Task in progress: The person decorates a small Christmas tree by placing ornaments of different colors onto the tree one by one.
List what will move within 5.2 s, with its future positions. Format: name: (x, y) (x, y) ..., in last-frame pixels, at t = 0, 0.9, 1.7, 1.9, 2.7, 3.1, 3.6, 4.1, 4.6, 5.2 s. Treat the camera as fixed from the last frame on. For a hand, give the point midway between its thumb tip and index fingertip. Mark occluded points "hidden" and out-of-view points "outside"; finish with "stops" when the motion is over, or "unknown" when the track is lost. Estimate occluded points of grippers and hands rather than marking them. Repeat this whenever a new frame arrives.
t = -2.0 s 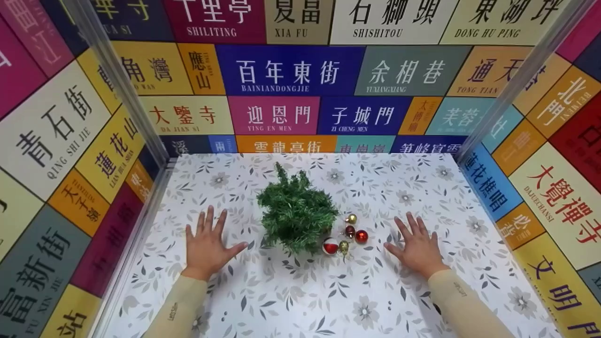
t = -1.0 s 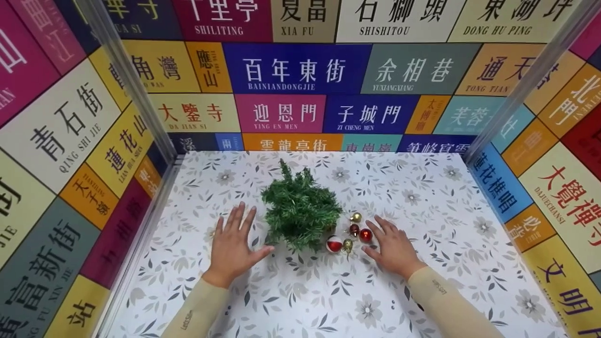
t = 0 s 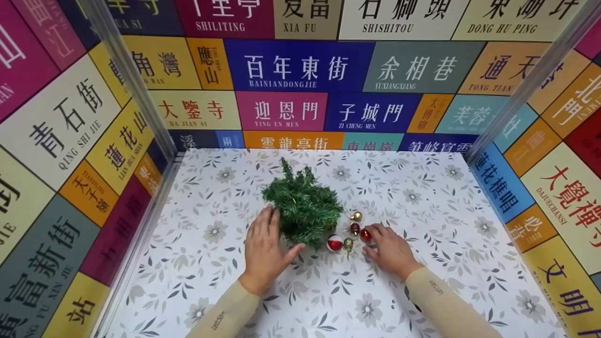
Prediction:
shiny red ball ornament: (366, 235) (367, 233) (373, 232) (373, 232) (373, 230) (369, 230) (356, 234) (351, 238) (339, 246) (328, 251)
right hand: (370, 232) (372, 230) (377, 229) (378, 229) (378, 226) (374, 227) (363, 231) (358, 233) (346, 242) (336, 247)

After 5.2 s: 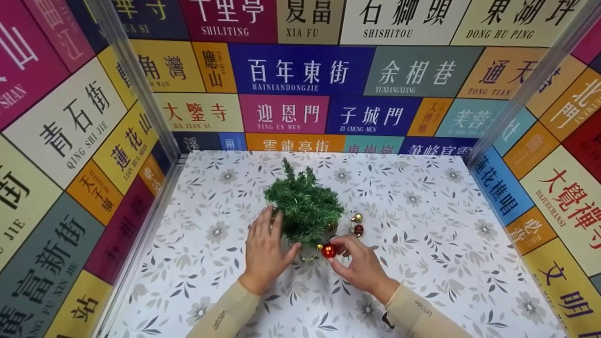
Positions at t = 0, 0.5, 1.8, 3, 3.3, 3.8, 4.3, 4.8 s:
shiny red ball ornament: (329, 251) (326, 251) (314, 264) (312, 267) (311, 268) (312, 274) (307, 263) (307, 252)
left hand: (296, 223) (308, 249) (312, 251) (313, 249) (313, 250) (317, 257) (309, 248) (305, 238)
right hand: (337, 247) (332, 246) (327, 254) (319, 253) (318, 253) (318, 255) (318, 247) (319, 239)

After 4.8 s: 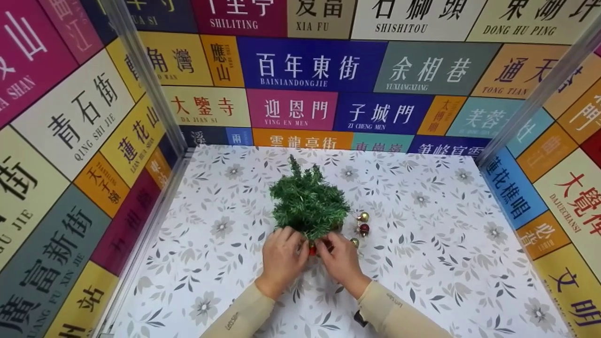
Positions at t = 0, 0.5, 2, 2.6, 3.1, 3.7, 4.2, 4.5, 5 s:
shiny red ball ornament: (312, 251) (308, 255) (302, 269) (305, 264) stops
left hand: (310, 236) (308, 236) (307, 240) (305, 225) stops
right hand: (324, 238) (320, 239) (320, 243) (329, 247) (346, 245) (374, 235) (367, 237) (363, 238) (360, 240)

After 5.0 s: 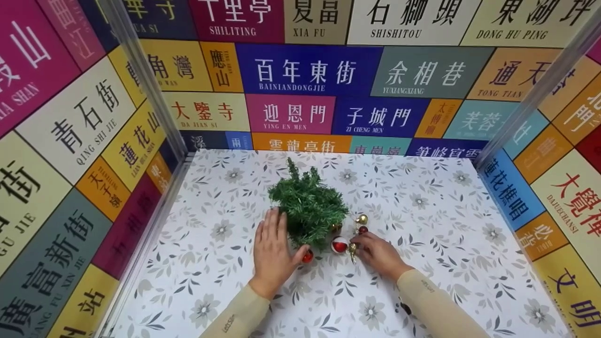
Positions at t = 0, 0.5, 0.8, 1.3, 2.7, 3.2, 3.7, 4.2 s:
left hand: (301, 225) (301, 223) (299, 223) (295, 221) (290, 218) stops

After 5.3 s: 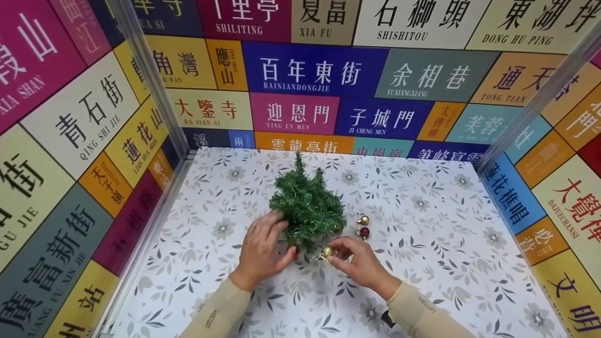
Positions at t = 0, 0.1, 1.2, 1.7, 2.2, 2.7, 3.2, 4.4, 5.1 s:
textured gold ball ornament: (327, 253) (327, 252) (312, 261) (307, 253) (302, 245) (300, 241) (301, 241) (302, 242) hidden
left hand: (297, 230) (299, 235) (313, 250) (311, 249) (303, 238) (300, 229) (301, 228) stops
right hand: (334, 249) (333, 248) (322, 250) (313, 251) (316, 239) stops

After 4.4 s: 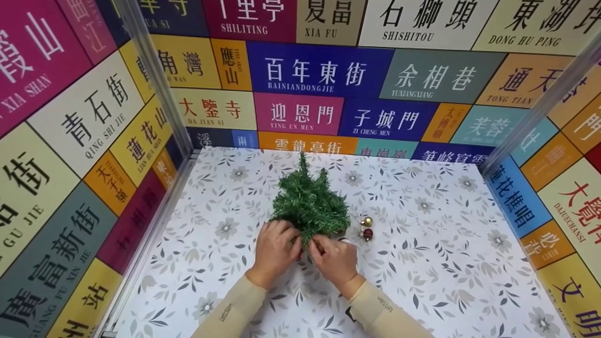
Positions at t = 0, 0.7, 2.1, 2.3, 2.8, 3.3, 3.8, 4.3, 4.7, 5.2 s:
left hand: (305, 230) (309, 229) (300, 216) stops
right hand: (319, 235) (318, 236) (355, 246) (357, 247) (366, 244) (379, 230) (375, 226) stops

